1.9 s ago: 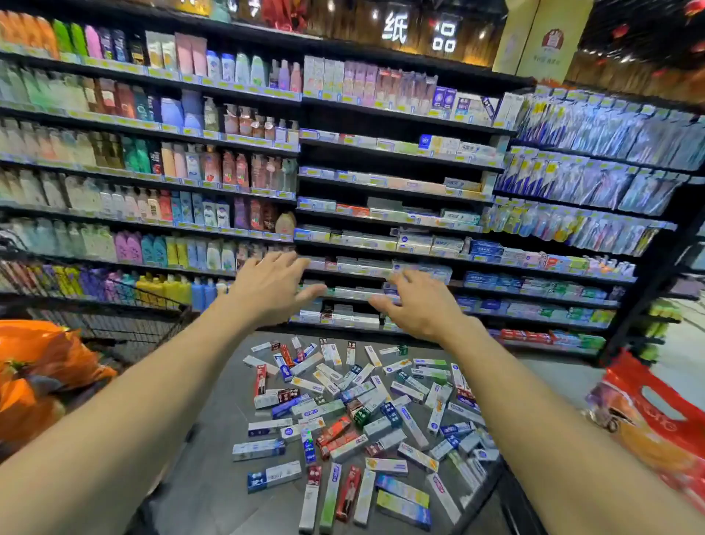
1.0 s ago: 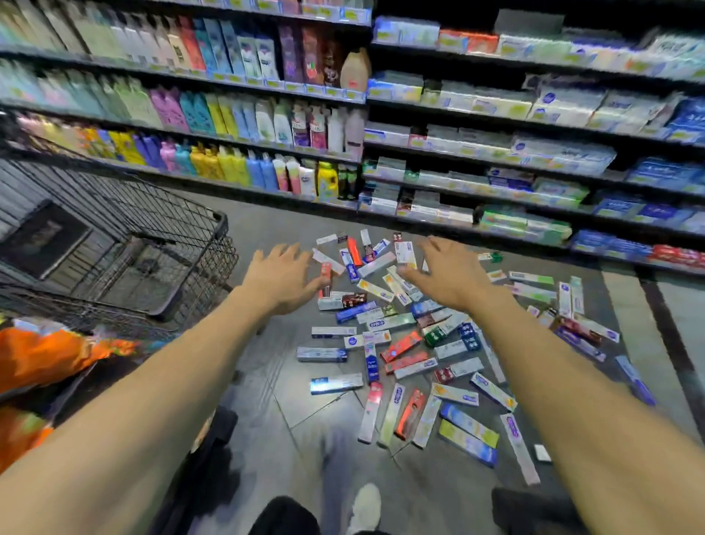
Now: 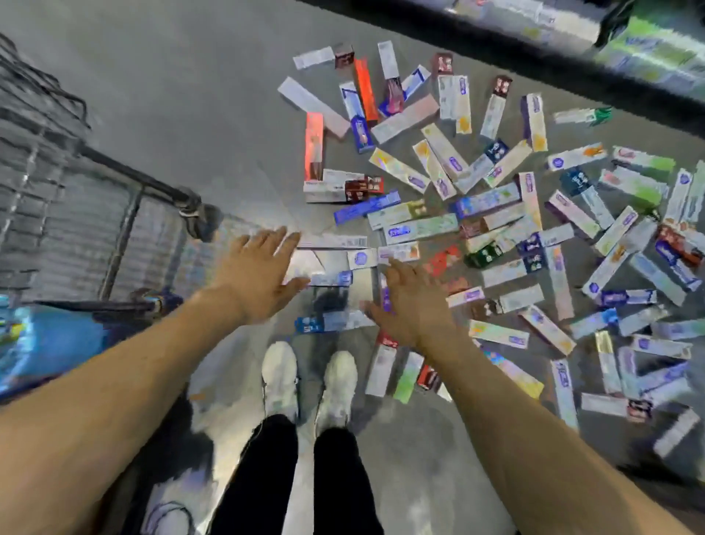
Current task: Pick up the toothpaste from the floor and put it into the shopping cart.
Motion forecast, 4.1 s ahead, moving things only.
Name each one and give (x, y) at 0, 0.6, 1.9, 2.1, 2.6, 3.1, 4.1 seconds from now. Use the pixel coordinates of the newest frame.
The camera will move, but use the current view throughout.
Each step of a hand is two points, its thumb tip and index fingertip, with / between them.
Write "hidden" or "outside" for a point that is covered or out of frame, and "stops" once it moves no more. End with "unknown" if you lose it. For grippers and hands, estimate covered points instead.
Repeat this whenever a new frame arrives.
light blue Crest toothpaste box: (324, 279) (324, 279) (184, 149) hidden hidden hidden outside
blue and white SP-1 toothpaste box: (334, 322) (335, 321) (317, 188) (265, 36) hidden hidden outside
left hand: (309, 274)/(292, 235) (307, 296)/(304, 267) (172, 104)/(194, 178) unknown
right hand: (363, 301)/(380, 262) (330, 338)/(333, 309) (277, 221)/(328, 156) unknown

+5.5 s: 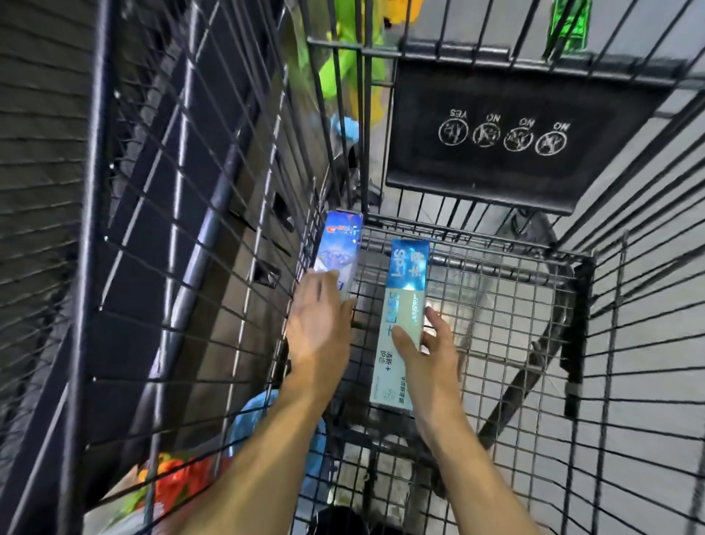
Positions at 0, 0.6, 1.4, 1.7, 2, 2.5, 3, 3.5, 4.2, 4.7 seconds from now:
light blue Crest toothpaste box: (335, 265) (330, 272) (323, 276) stops
blue and white SP-1 toothpaste box: (400, 323) (361, 304) (362, 288) stops
left hand: (346, 306)/(333, 284) (345, 328)/(326, 295) (470, 419)/(449, 278) unknown
right hand: (398, 326)/(423, 302) (364, 305)/(373, 298) (686, 476)/(696, 369) unknown

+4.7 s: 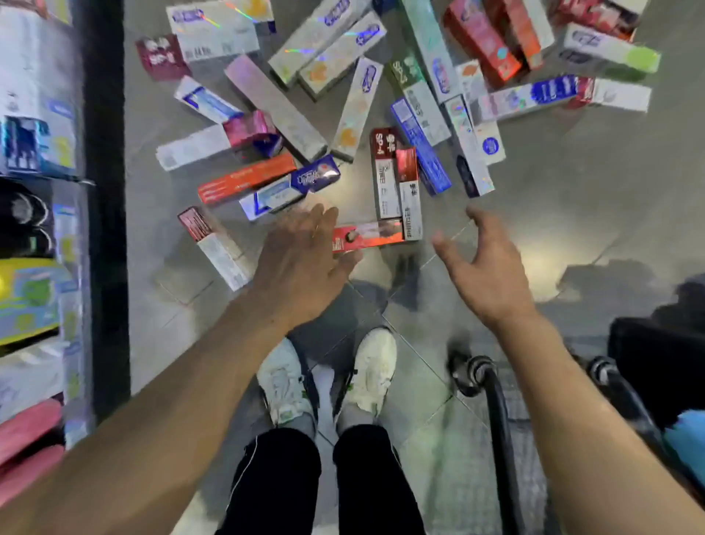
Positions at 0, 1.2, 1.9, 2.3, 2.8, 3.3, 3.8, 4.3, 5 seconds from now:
red and pink Canban toothpaste box: (365, 235) (359, 212) hidden hidden hidden hidden outside outside outside
maroon and white SP-4 toothpaste box: (410, 195) (429, 215) hidden hidden hidden outside outside outside outside
left hand: (355, 251)/(328, 215) (367, 237)/(342, 218) unknown
right hand: (435, 236)/(465, 212) (410, 237)/(433, 229) unknown

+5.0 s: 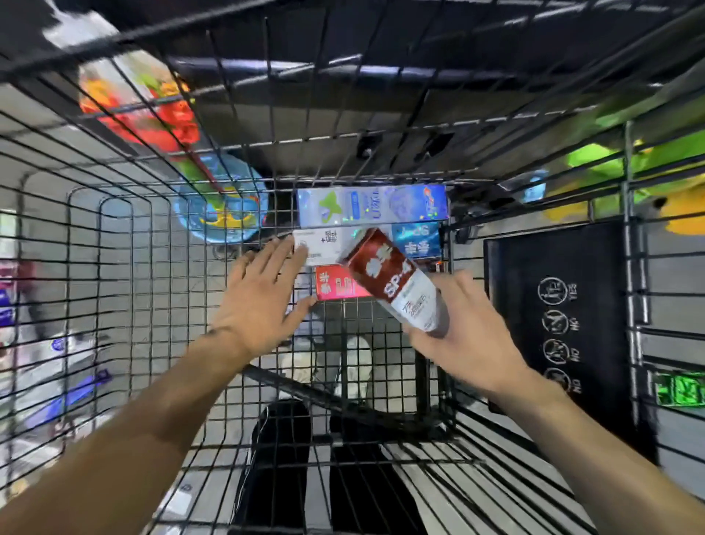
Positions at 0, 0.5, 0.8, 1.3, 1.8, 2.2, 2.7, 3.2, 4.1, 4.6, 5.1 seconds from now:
maroon and white SP-4 toothpaste box: (399, 285) (374, 314) (374, 313) (386, 314) stops
pale pink iridescent toothpaste box: (148, 497) (148, 497) (148, 497) (148, 497) (148, 497) (148, 497) (148, 497) (138, 501) outside hidden hidden
left hand: (310, 292)/(297, 250) (311, 286)/(301, 241) (315, 286)/(301, 245) (130, 285)/(104, 219) unknown
right hand: (407, 327)/(417, 279) (404, 329)/(388, 290) (404, 328)/(398, 291) (296, 297)/(317, 229) unknown

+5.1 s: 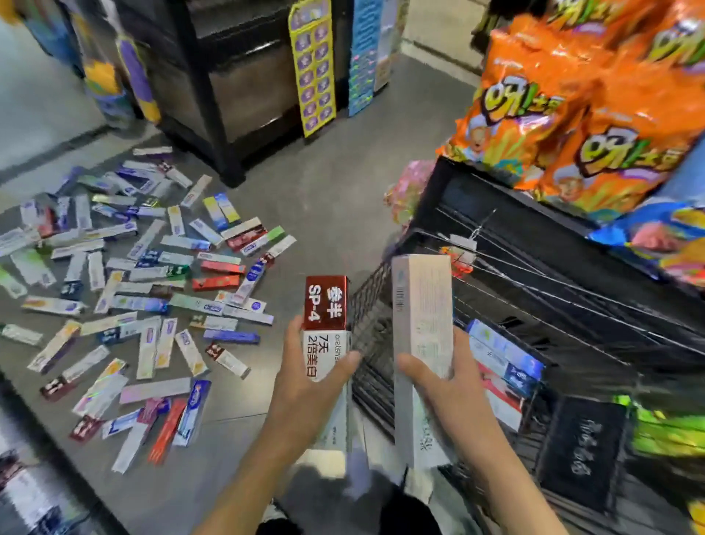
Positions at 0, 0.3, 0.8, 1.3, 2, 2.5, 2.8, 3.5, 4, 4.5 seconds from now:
maroon and white SP-4 toothpaste box: (326, 359) (487, 359) (509, 362) (442, 337) (452, 358) (461, 429) (477, 449) (475, 435) stops
pale pink iridescent toothpaste box: (424, 359) (651, 384) (657, 387) (513, 369) (489, 393) (508, 401) stops
left hand: (358, 354)/(320, 308) (545, 357)/(501, 311) (553, 363)/(530, 326) (465, 341)/(451, 324) (463, 372)/(460, 352) (460, 426)/(481, 410) (472, 447)/(489, 429) (472, 424)/(481, 389) (480, 427)/(484, 386) (503, 407)/(491, 377)
right hand: (400, 356)/(423, 322) (595, 378)/(609, 354) (598, 403)/(620, 389) (493, 402)/(499, 377) (474, 433)/(481, 409) (495, 414)/(501, 400) (509, 406)/(506, 395) (499, 411)/(507, 395) (479, 429)/(504, 400) (493, 418)/(506, 397)

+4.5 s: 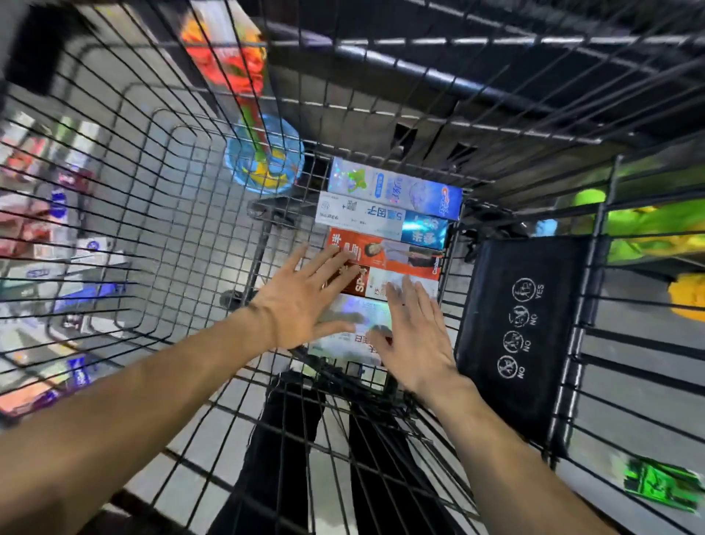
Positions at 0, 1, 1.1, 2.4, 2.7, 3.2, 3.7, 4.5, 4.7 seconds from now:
orange Canban toothpaste box: (69, 417) (69, 417) (69, 417) (68, 413) (68, 419) (40, 451) outside hidden hidden
dark blue and white Crest toothpaste box: (82, 393) (82, 393) (82, 393) (88, 394) (90, 399) (81, 402) outside hidden hidden
left hand: (359, 319)/(356, 258) outside outside (79, 417)/(70, 420) (76, 426)/(73, 429) (39, 458)/(51, 454) outside unknown
right hand: (370, 322)/(392, 277) outside outside (95, 383)/(76, 376) (95, 386)/(76, 382) (86, 410)/(78, 397) outside unknown

